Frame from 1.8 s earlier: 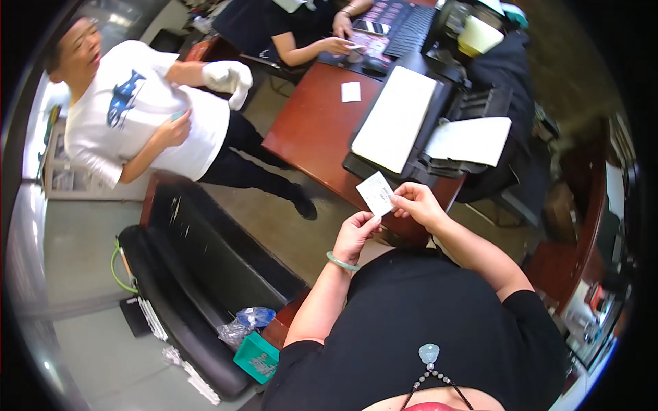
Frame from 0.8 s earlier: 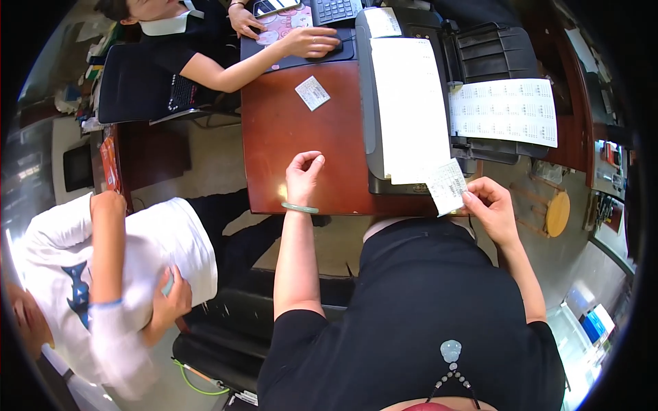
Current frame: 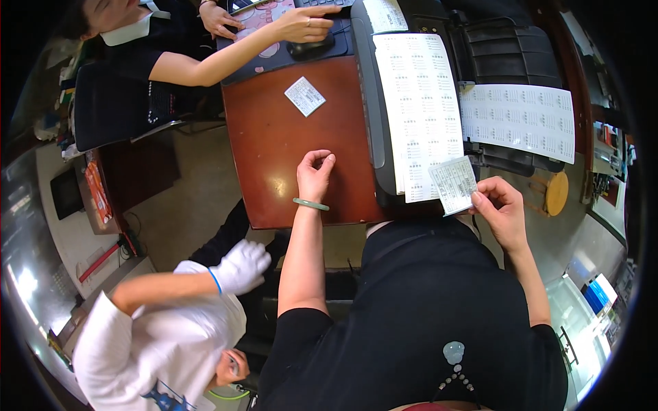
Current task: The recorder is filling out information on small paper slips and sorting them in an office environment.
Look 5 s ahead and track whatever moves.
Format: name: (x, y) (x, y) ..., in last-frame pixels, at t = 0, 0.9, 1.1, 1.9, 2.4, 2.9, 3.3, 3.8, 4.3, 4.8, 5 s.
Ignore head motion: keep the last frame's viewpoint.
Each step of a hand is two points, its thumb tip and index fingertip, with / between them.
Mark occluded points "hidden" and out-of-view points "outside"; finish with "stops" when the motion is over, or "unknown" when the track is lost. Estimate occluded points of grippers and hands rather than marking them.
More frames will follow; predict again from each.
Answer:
white printed paper slips: (454, 185) (448, 183) (451, 183) (453, 181) (452, 183) (467, 169) (473, 162) (522, 197) (518, 212) (515, 225) (514, 229)
small stack of white printed slips: (304, 97) (304, 97) (304, 97) (307, 96) (309, 97) (300, 106) (346, 115) (453, 177) (481, 209) (508, 246) (510, 253)
left hand: (333, 156)/(328, 154) (329, 154)/(326, 152) (328, 154)/(324, 151) (304, 107)/(287, 94) (305, 100)/(291, 81) (296, 105)/(285, 93) (307, 103)/(308, 94) (409, 134)/(411, 126) unknown
right hand: (475, 195)/(474, 192) (471, 193)/(469, 191) (472, 194)/(469, 191) (473, 193)/(471, 190) (470, 195)/(469, 193) (482, 180)/(477, 179) (488, 176)/(480, 172) (531, 208)/(526, 202) (529, 222)/(524, 216) (528, 231)/(522, 226) (528, 235)/(521, 228)

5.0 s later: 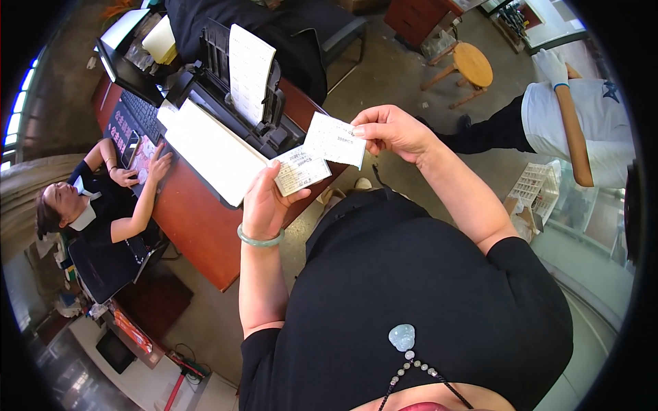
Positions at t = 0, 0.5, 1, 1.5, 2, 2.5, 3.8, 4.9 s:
white printed paper slips: (336, 141) (344, 146) (350, 131) (362, 172) (362, 179) (367, 175) (356, 179) (253, 216)
small stack of white printed slips: (301, 170) (315, 176) (334, 170) (342, 186) hidden hidden hidden hidden
left hand: (272, 163)/(293, 155) (287, 166)/(308, 160) (294, 154)/(332, 153) (305, 156)/(350, 158) (346, 177)/(356, 169) (358, 173)/(366, 166) (336, 164)/(357, 175) (245, 222)/(256, 218)
right hand: (355, 130)/(350, 132) (363, 136)/(356, 137) (375, 121)/(362, 116) (381, 162)/(360, 148) (373, 154)/(358, 146) (378, 162)/(378, 162) (374, 174)/(373, 169) (260, 216)/(265, 214)

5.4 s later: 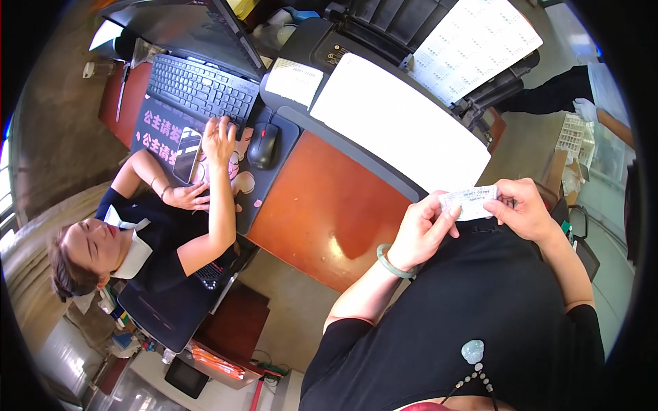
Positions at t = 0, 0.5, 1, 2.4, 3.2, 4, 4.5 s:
white printed paper slips: (469, 202) (474, 200) (519, 198) (603, 165) (596, 173) (605, 115) hidden
left hand: (456, 209)/(461, 207) (462, 210)/(467, 205) (531, 233)/(517, 149) (610, 177)/(609, 162) (598, 185)/(594, 182) (607, 122)/(605, 121) unknown
right hand: (486, 206)/(490, 205) (491, 201)/(489, 200) (531, 198)/(517, 200) (596, 175)/(590, 176) (592, 191)/(588, 188) (607, 132)/(605, 130) (584, 167)/(584, 167)

